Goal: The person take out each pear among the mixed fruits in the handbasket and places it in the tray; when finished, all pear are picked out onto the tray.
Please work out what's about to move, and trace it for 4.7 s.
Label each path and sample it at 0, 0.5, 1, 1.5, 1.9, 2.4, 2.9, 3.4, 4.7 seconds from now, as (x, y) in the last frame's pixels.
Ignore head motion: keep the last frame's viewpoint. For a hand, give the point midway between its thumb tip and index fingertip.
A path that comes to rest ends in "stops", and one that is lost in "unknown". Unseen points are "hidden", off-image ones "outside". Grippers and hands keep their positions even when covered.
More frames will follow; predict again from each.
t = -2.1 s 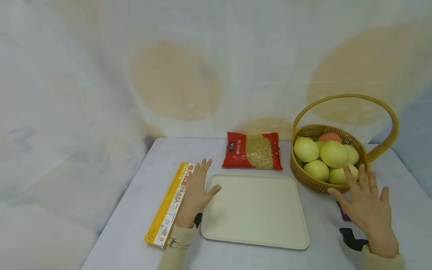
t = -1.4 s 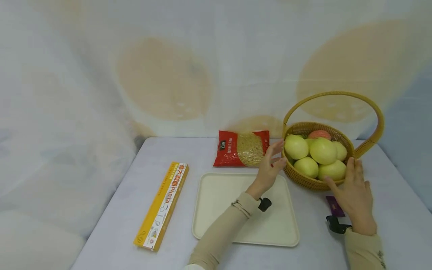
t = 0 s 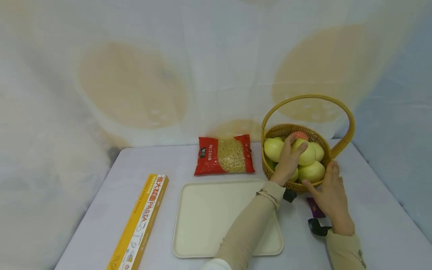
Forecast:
yellow-green pear: (304, 153) (306, 150) (306, 151) (295, 152) (269, 160) (256, 177) (256, 186) stops
left hand: (302, 137) (310, 141) (309, 143) (298, 143) (274, 152) (261, 169) (260, 173) (263, 159) (278, 139)

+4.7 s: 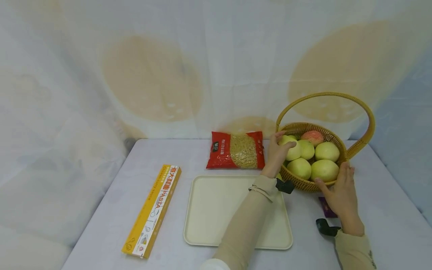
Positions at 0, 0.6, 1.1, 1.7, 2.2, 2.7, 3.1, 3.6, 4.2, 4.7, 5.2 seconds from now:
yellow-green pear: (290, 148) (294, 147) (294, 146) (297, 145) (288, 147) (260, 150) (250, 159) (244, 168) (246, 166) (243, 166) (248, 173)
left hand: (292, 137) (296, 137) (296, 141) (299, 139) (290, 143) (262, 146) (250, 154) (244, 164) (247, 166) (246, 160) (252, 169)

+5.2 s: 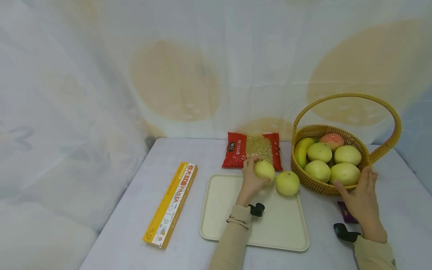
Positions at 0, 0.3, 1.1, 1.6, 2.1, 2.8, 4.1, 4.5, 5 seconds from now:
yellow-green pear: (263, 173) (265, 175) (264, 181) stops
yellow-green pear: (319, 153) (319, 153) (319, 153) (319, 153) (319, 153) (319, 153) (321, 153) (322, 152) (322, 142)
left hand: (267, 170) (269, 173) (271, 164) (291, 151) (311, 142) (321, 130) (329, 147) (329, 145) (327, 134)

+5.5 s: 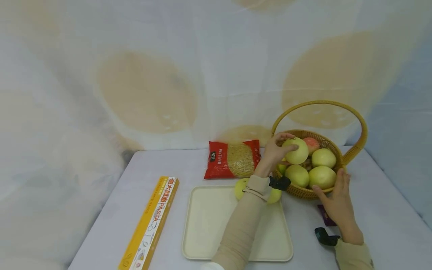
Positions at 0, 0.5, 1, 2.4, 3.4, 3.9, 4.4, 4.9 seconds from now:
yellow-green pear: (296, 151) (285, 156) (257, 158) (224, 189) stops
left hand: (297, 142) (286, 146) (257, 149) (225, 179) (260, 152) (295, 146) (306, 153) (311, 157)

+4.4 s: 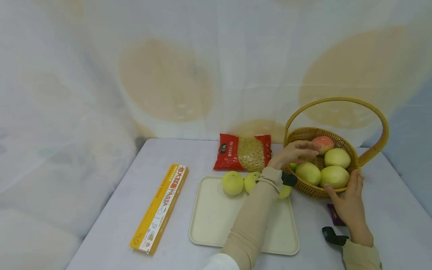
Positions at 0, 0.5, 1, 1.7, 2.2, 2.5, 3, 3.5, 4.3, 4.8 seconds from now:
yellow-green pear: (308, 174) (308, 174) (308, 174) (312, 175) (315, 165) (305, 157) (286, 152) (253, 150) (208, 167) (209, 180)
left hand: (319, 152) (324, 156) (328, 166) (322, 176) (323, 156) (311, 147) (291, 141) (256, 139) (209, 156) (211, 167)

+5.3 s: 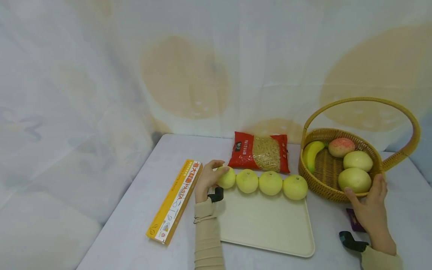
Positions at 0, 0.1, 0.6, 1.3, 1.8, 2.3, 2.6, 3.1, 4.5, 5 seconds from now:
yellow-green pear: (354, 181) (354, 181) (354, 181) (354, 181) (354, 181) (354, 181) (354, 181) (354, 181) (353, 173) (342, 161)
left hand: (227, 164) (226, 161) (253, 146) (323, 145) (345, 143) (351, 145) (357, 153) (363, 158) (361, 170) (346, 152)

